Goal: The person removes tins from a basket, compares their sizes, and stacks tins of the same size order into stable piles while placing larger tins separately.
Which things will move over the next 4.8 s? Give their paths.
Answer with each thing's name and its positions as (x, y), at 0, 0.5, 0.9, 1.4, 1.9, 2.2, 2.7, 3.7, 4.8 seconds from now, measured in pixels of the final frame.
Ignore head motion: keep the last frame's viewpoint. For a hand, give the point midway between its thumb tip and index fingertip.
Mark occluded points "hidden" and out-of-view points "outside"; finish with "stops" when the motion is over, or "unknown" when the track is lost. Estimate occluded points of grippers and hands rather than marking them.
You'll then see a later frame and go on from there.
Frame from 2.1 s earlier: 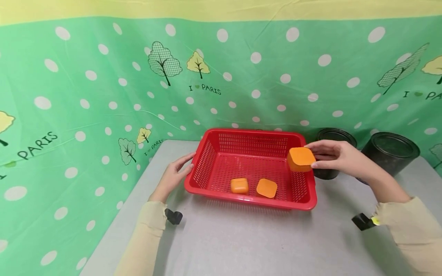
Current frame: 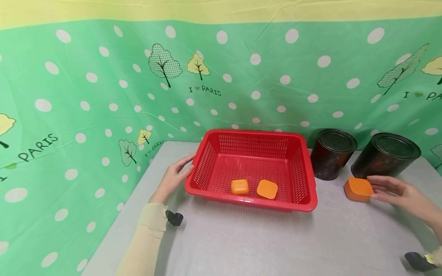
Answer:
right hand: (369, 187) (373, 186) (373, 182) (361, 180) (337, 167) (310, 152) (252, 139) (237, 186) (232, 179)

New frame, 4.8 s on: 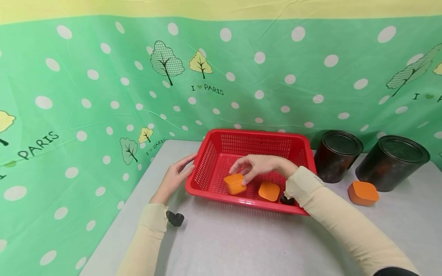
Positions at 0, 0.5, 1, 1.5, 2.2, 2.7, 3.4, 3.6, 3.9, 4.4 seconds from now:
orange square tin: (235, 183) (237, 168) (252, 164) (276, 167) (320, 176) (353, 180) (371, 188) stops
right hand: (233, 180) (237, 165) (253, 161) (279, 164) (326, 172) (357, 179) (372, 187) (374, 188) (374, 187) (375, 183)

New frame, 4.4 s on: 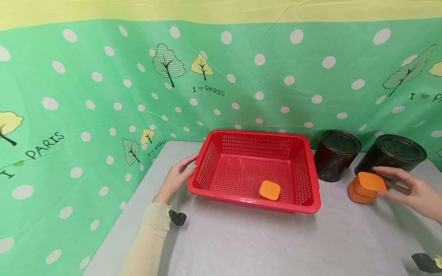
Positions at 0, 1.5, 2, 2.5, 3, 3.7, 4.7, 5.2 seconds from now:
orange square tin: (270, 190) (270, 190) (270, 190) (270, 190) (270, 190) (270, 190) (264, 193) (257, 186)
right hand: (374, 181) (354, 168) (329, 156) (286, 140) (255, 144) (260, 183) (263, 191) (258, 182)

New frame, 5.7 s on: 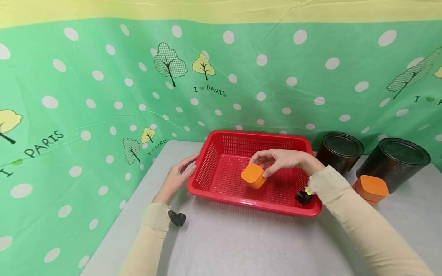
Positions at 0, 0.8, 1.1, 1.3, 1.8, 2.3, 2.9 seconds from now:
orange square tin: (253, 176) (269, 156) (289, 150) (308, 148) (353, 153) (376, 170) (378, 178)
right hand: (255, 172) (274, 154) (295, 148) (313, 146) (361, 153) (385, 172) (388, 179)

